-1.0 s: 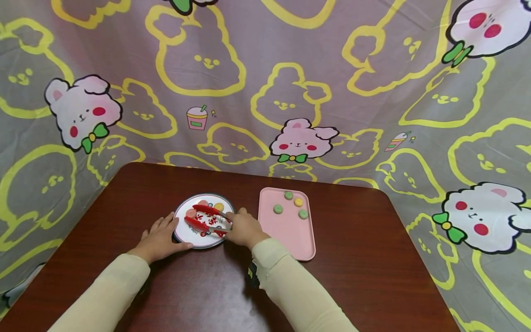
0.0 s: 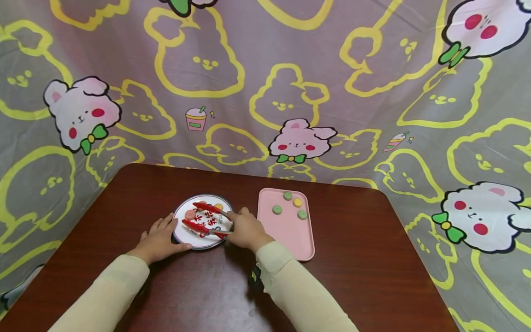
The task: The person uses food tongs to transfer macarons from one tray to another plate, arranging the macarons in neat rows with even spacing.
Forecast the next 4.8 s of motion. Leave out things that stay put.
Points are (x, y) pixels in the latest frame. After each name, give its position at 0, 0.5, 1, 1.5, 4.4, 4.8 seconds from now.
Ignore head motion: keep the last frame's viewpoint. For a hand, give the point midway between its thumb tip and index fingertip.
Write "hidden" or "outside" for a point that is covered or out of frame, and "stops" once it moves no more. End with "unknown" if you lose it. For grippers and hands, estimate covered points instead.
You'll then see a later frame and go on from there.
red-tipped food tongs: (212, 220) (215, 221) (221, 220) (227, 220) (276, 223) (282, 224)
right hand: (227, 226) (230, 226) (236, 225) (242, 225) (290, 234) (294, 233)

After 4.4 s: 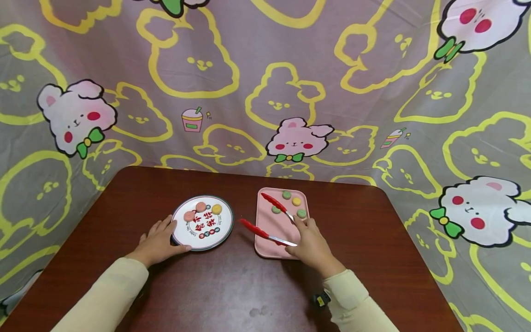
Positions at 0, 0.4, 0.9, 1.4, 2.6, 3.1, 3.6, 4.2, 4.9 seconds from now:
red-tipped food tongs: (275, 222) (281, 223) (285, 222) (290, 222) (295, 223) stops
right hand: (289, 233) (293, 232) (299, 231) (302, 232) (306, 231) stops

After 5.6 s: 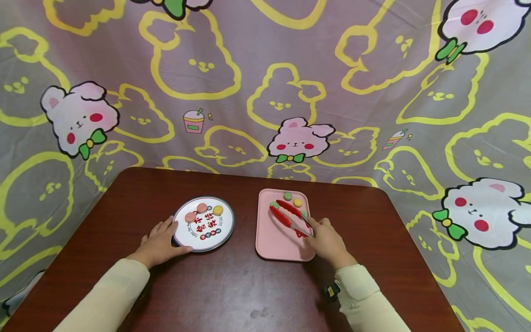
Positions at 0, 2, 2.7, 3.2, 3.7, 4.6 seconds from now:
red-tipped food tongs: (295, 220) (279, 220) (270, 220) (265, 221) (260, 222) (250, 224)
green macaron: (274, 205) (256, 205) (246, 207) (241, 208) (235, 209) (226, 212)
right hand: (306, 229) (291, 230) (283, 231) (278, 231) (272, 231) (262, 231)

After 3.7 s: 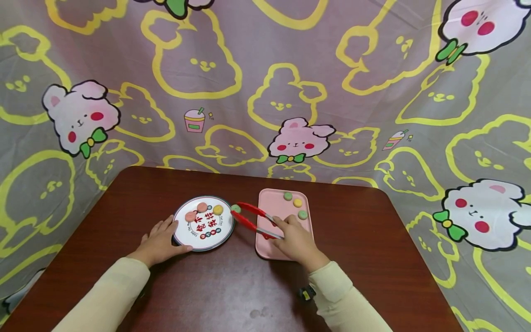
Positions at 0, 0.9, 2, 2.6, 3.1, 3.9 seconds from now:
red-tipped food tongs: (260, 221) (250, 224) (237, 225) (233, 224) (230, 224) (227, 224)
green macaron: (236, 208) (226, 212) (214, 216) (210, 217) stops
right hand: (272, 230) (262, 231) (250, 231) (246, 231) (243, 230) (241, 230)

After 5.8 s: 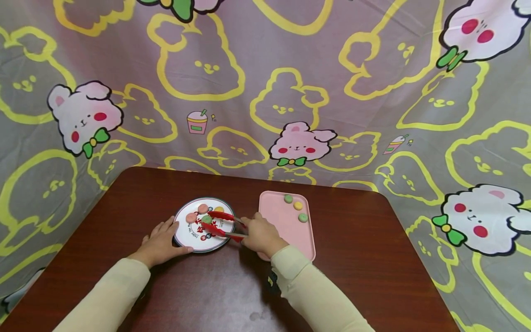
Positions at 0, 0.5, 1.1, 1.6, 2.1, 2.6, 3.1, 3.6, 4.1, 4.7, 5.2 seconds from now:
red-tipped food tongs: (227, 226) (228, 227) (230, 226) (235, 223) (239, 222) (245, 222) (251, 222) (261, 222) (271, 223) (284, 225) (291, 224)
right hand: (241, 231) (241, 232) (245, 232) (249, 229) (254, 228) (260, 228) (266, 229) (276, 229) (284, 230) (297, 232) (306, 232)

